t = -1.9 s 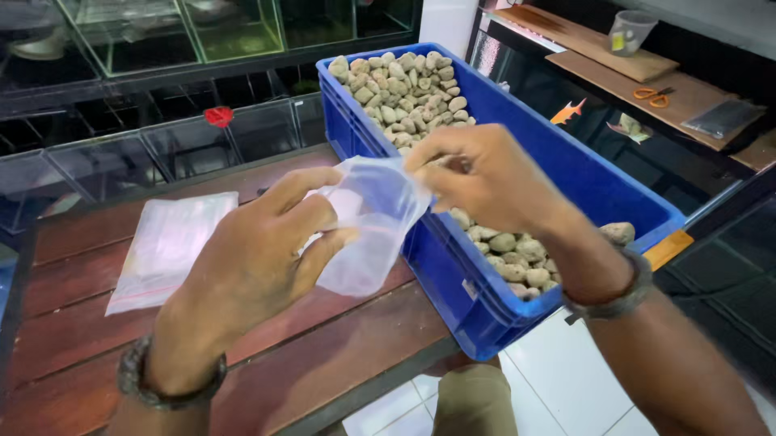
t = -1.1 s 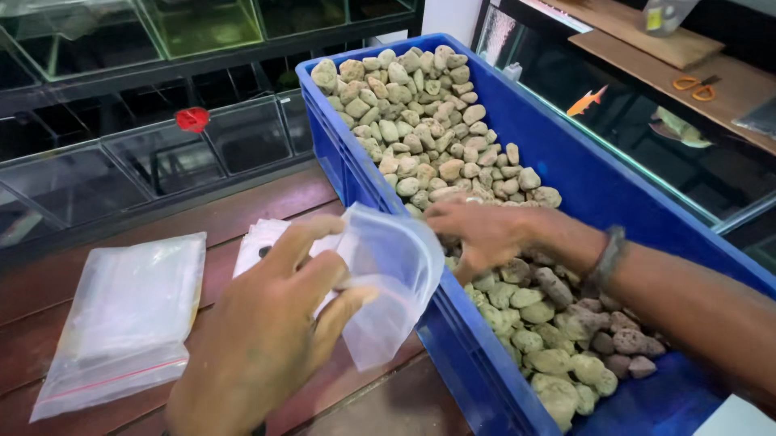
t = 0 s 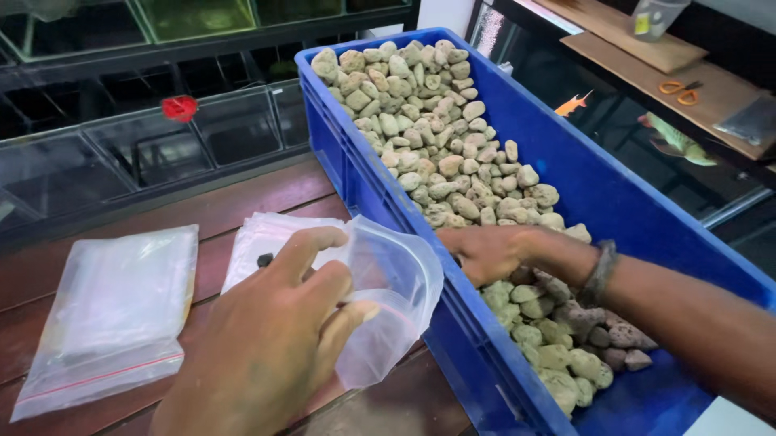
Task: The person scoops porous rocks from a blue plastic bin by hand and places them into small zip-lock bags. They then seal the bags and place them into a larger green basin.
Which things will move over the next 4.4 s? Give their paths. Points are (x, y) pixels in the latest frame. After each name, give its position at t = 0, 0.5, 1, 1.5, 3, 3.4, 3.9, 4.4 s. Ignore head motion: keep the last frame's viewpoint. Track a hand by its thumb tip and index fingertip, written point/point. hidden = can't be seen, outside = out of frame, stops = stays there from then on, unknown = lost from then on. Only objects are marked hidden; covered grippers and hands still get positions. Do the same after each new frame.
clear zip-lock bag: (386, 300) (387, 295) (391, 293) (407, 294) (417, 324) (427, 328) (400, 311) (396, 313)
handful of porous rocks: hidden (466, 253) (471, 233) (411, 197) hidden hidden hidden hidden
left hand: (363, 308)/(326, 304) (369, 303)/(343, 298) (369, 292)/(354, 290) (390, 267)/(380, 254) (408, 334)/(383, 332) (421, 335)/(395, 332) (379, 311)/(354, 324) (387, 299)/(369, 297)
right hand: (427, 298)/(391, 279) (460, 292)/(427, 265) (466, 248)/(438, 232) (362, 216)/(359, 169) (454, 265)/(439, 229) (448, 282)/(433, 265) (453, 286)/(453, 279) (458, 294)/(455, 285)

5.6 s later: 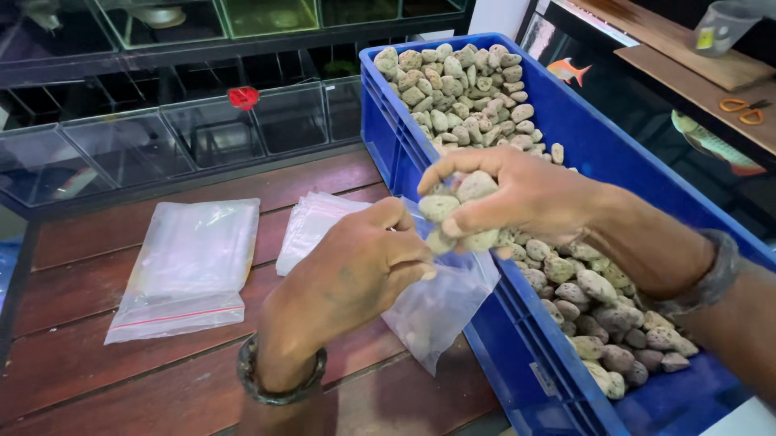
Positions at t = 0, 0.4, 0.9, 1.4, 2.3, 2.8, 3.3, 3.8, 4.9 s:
clear zip-lock bag: (439, 293) (441, 299) (438, 277) (451, 265) (446, 266) (444, 279) (444, 278) (442, 282) (352, 364)
handful of porous rocks: (461, 212) (434, 224) hidden hidden hidden hidden hidden hidden hidden
handful of porous rocks: hidden hidden hidden (497, 211) (502, 200) (473, 209) (444, 228) (448, 233) hidden
left hand: (432, 267)/(419, 274) (435, 265)/(433, 269) (424, 265)/(433, 262) (434, 254)/(425, 263) (432, 250)/(433, 259) (433, 246)/(419, 266) (432, 246)/(433, 249) (427, 241)/(415, 257) (275, 331)/(281, 323)
right hand: (449, 226)/(422, 204) (442, 246)/(417, 230) (507, 204)/(509, 217) (486, 239)/(498, 215) (498, 212)/(502, 210) (449, 245)/(449, 224) (418, 192)/(434, 208) (416, 167)/(424, 196) (436, 285)/(429, 288)

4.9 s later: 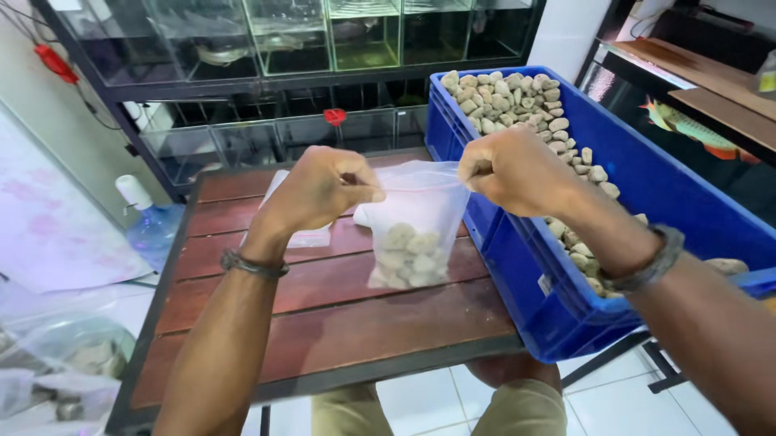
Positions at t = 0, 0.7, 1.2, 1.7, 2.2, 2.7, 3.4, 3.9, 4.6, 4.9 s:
clear zip-lock bag: (415, 226) (371, 255) (368, 269) (369, 270) (370, 274) (369, 258) (366, 262) (366, 257) stops
left hand: (374, 200)/(378, 194) (337, 230)/(341, 226) (340, 239)/(343, 241) (344, 244)/(354, 245) (347, 244)/(356, 244) (350, 220)/(345, 225) (334, 237)/(337, 230) (356, 230)/(349, 202) (361, 227)/(356, 205) (353, 226)/(350, 205)
right hand: (470, 183)/(466, 183) (388, 202)/(378, 205) (362, 235)/(363, 237) (370, 250)/(378, 247) (393, 263)/(392, 259) (511, 172)/(505, 150) (407, 240)/(413, 223) (408, 232)/(410, 226) (373, 227)/(367, 219) (377, 224)/(371, 218)

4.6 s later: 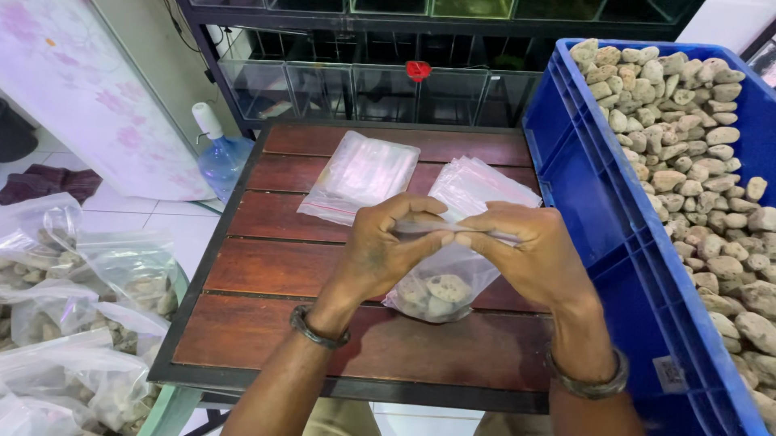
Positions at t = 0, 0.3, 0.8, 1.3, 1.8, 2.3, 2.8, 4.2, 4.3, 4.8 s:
clear zip-lock bag: (439, 272) (440, 273) (437, 272) (437, 274) (288, 270) outside (62, 236) (61, 231) (54, 229) (82, 261)
left hand: (448, 237)/(446, 208) (437, 234)/(439, 207) (413, 231)/(400, 210) (393, 249)/(394, 222) (302, 346)/(306, 268) (123, 277)/(83, 240) (128, 269)/(104, 244) (145, 276)/(80, 253) (144, 274)/(77, 253) (305, 250)/(302, 238)
right hand: (461, 239)/(456, 228) (466, 235)/(461, 227) (507, 237)/(518, 240) (498, 225)/(491, 218) (362, 183)/(365, 183) (68, 180)/(71, 183) (86, 207)/(100, 205) (93, 210)/(112, 198) (94, 205)/(112, 192) (350, 205)/(353, 200)

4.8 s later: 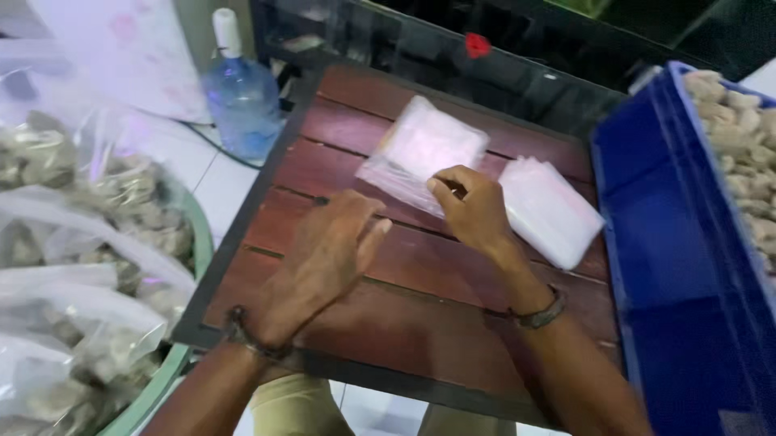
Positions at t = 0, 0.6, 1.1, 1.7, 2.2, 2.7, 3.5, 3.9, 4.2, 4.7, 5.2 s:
clear zip-lock bag: (548, 208) (548, 208) (547, 221) (552, 232) (582, 185) (512, 210) (516, 216) stops
left hand: (387, 225)/(383, 210) (552, 275)/(544, 232) (541, 269)/(543, 228) (536, 267)/(539, 228) (526, 203)/(529, 196) (556, 223)/(549, 225) (540, 220)/(538, 221) (542, 223)/(541, 224) (541, 220)/(544, 222) (540, 221)/(537, 224) (543, 220)/(538, 225)
right hand: (434, 183)/(435, 178) (576, 222)/(575, 221) (554, 233)/(561, 215) (561, 233)/(573, 217) (640, 199)/(642, 197) (542, 225)/(548, 223) (549, 231)/(545, 224) (550, 231)/(548, 223) (549, 231)/(550, 219) (554, 229)/(547, 222) (555, 230)/(549, 226)

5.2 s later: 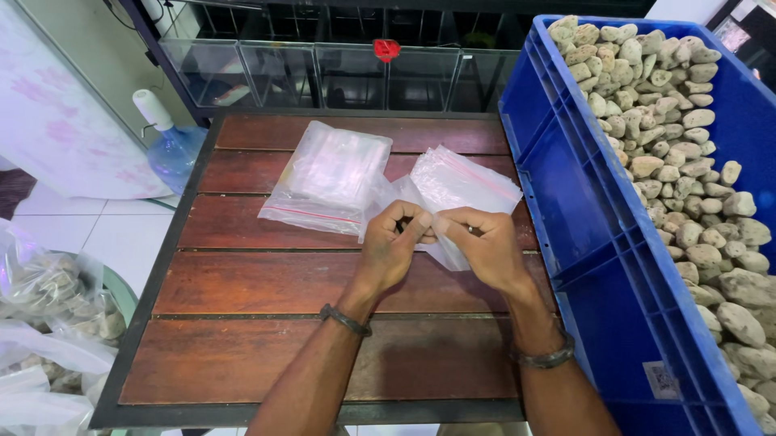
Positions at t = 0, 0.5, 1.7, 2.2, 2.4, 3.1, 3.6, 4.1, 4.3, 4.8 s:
clear zip-lock bag: (416, 216) (415, 214) (541, 256) (640, 292) (636, 307) (671, 277) (655, 275) (638, 258) (617, 265) (654, 246)
handful of pale porous rocks: hidden hidden hidden hidden hidden hidden (643, 270) outside (656, 214) hidden
left hand: (429, 215)/(429, 220) (432, 219)/(423, 223) (531, 262)/(511, 223) (636, 280)/(607, 253) (633, 294)/(596, 265) (652, 274)/(596, 254) (640, 274)/(585, 248) (634, 248)/(590, 232) (618, 247)/(614, 224) (640, 242)/(603, 234)
right hand: (439, 222)/(434, 218) (443, 216)/(437, 213) (653, 193)/(605, 186) (752, 212)/(729, 217) (681, 295)/(664, 228) (632, 291)/(628, 268) (645, 285)/(619, 261) (710, 211)/(691, 182) (642, 250)/(636, 242) (704, 194)/(684, 205)

